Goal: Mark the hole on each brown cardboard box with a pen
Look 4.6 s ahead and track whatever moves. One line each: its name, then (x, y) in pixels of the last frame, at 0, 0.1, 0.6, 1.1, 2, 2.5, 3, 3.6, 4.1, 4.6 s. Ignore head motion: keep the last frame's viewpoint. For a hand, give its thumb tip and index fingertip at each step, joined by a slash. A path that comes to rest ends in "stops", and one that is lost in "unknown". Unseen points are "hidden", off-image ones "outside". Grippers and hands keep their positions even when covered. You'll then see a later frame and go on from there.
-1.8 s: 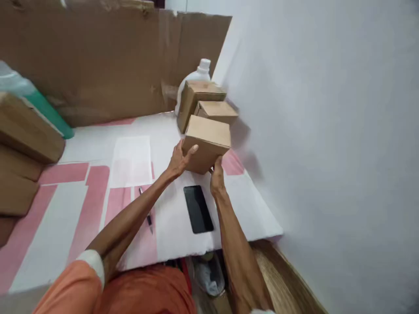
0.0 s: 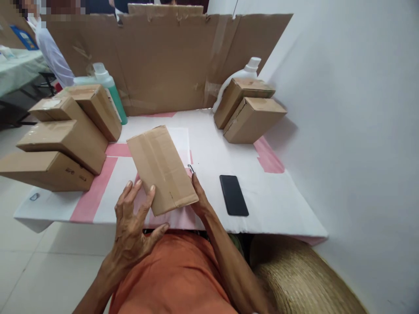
brown cardboard box with hole: (162, 170) (164, 167) (162, 183) (154, 209) (160, 262) (164, 258) (161, 240) (168, 243) (169, 252) (169, 256)
clear pen with black cap: (191, 170) (191, 170) (191, 170) (191, 170) (191, 170) (191, 170) (204, 180) (197, 177) (236, 226) (215, 223)
left hand: (164, 218)/(154, 188) (167, 217)/(154, 184) (155, 206)/(130, 172) unknown
right hand: (194, 170)/(173, 178) (196, 169)/(174, 177) (208, 167)/(177, 170) (181, 223)/(186, 218) (143, 206)/(152, 202) (155, 202)/(159, 197) (213, 196)/(209, 200) (200, 191)/(201, 190) (182, 215)/(184, 211) (160, 228)/(160, 228)

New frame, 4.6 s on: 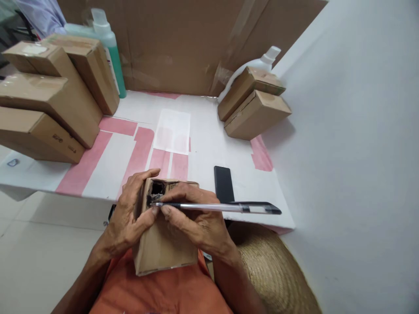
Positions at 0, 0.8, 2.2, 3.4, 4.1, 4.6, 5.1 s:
brown cardboard box with hole: (165, 234) (166, 231) (157, 223) (163, 225) (157, 223) (152, 222) (151, 220)
clear pen with black cap: (217, 207) (243, 194) (188, 172) stops
black smartphone: (224, 184) (224, 184) (225, 183) (244, 191) (158, 242) (230, 187) (216, 187)
left hand: (159, 203)/(158, 172) (157, 203)/(155, 172) (149, 193)/(144, 166) (148, 199)/(148, 170) unknown
right hand: (160, 206)/(160, 207) (185, 184)/(185, 190) (213, 174)/(215, 170) (240, 207)/(218, 194) (184, 216)/(158, 232) (243, 177)/(210, 178) (223, 183)/(209, 184)

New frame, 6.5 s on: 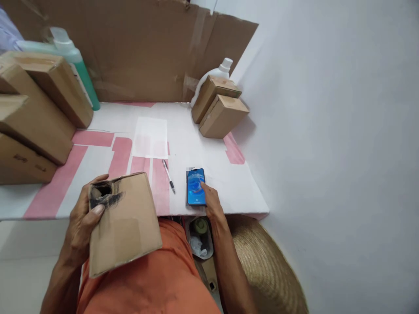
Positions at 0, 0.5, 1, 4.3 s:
brown cardboard box with hole: (124, 223) (127, 208) (130, 195) (13, 184)
brown cardboard box with hole: (223, 116) (223, 116) (223, 116) (116, 146)
right hand: (200, 180)/(200, 191) (196, 189)/(201, 187) (141, 218)/(142, 206) (151, 159)/(142, 155)

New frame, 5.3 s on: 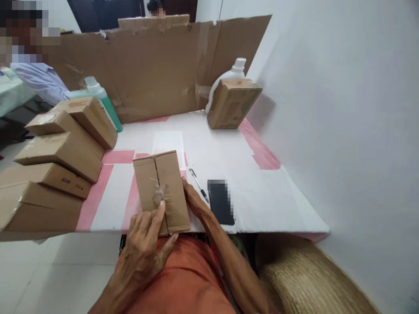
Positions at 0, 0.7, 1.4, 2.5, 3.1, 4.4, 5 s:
brown cardboard box with hole: (161, 192) (154, 181) (140, 212) (140, 237) (145, 229) (146, 236) (144, 236)
clear pen with black cap: (199, 185) (199, 185) (199, 185) (199, 185) (199, 185) (223, 204) (214, 208)
left hand: (170, 229)/(165, 201) (152, 206)/(142, 178) (124, 195)/(117, 178) (140, 204)/(126, 186) (136, 200)/(132, 187) (144, 204)/(146, 193) (160, 216)/(147, 192)
right hand: (182, 176)/(169, 186) (188, 173)/(171, 170) (167, 216)/(171, 213) (155, 211)/(146, 194) (195, 194)/(198, 188) (192, 201)/(196, 200) (189, 203)/(190, 203)

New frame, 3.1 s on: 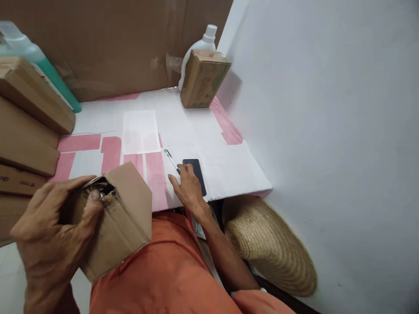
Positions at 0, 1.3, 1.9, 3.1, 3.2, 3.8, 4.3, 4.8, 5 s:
brown cardboard box with hole: (115, 218) (116, 225) stops
clear pen with black cap: (172, 161) (193, 177) (181, 184) (152, 209) (151, 210) (135, 208) (125, 224) (139, 222) (147, 213)
left hand: (99, 190)/(93, 176) (110, 193)/(111, 180) (131, 201)/(112, 179) (130, 204)/(116, 179) (131, 204)/(115, 179) (133, 204)/(116, 179) (126, 203)/(114, 179) (134, 203)/(114, 179) (135, 204)/(114, 179)
right hand: (171, 175)/(173, 169) (162, 180)/(166, 179) (159, 183)/(161, 183) (128, 208)/(126, 211) (128, 208)/(125, 211) (127, 197)/(120, 196) (125, 209)/(120, 214) (143, 204)/(142, 213) (157, 188)/(156, 198)

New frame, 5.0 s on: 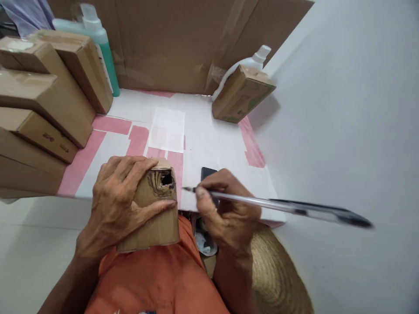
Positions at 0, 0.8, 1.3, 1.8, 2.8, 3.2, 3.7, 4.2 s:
brown cardboard box with hole: (151, 208) (153, 206) (152, 207) (149, 210) (127, 238) (118, 243) (140, 211) (143, 209)
black smartphone: (208, 174) (208, 174) (221, 183) (211, 187) (187, 204) (133, 240) (198, 211) hidden
left hand: (168, 193)/(158, 164) (161, 187)/(156, 159) (161, 188)/(155, 160) (166, 192)/(155, 163) (147, 187)/(151, 168) (139, 183)/(149, 167) (156, 190)/(149, 164) (160, 187)/(150, 160)
right hand: (201, 185)/(201, 194) (172, 177)/(173, 174) (195, 187)/(207, 181) (207, 191)/(217, 191) unknown

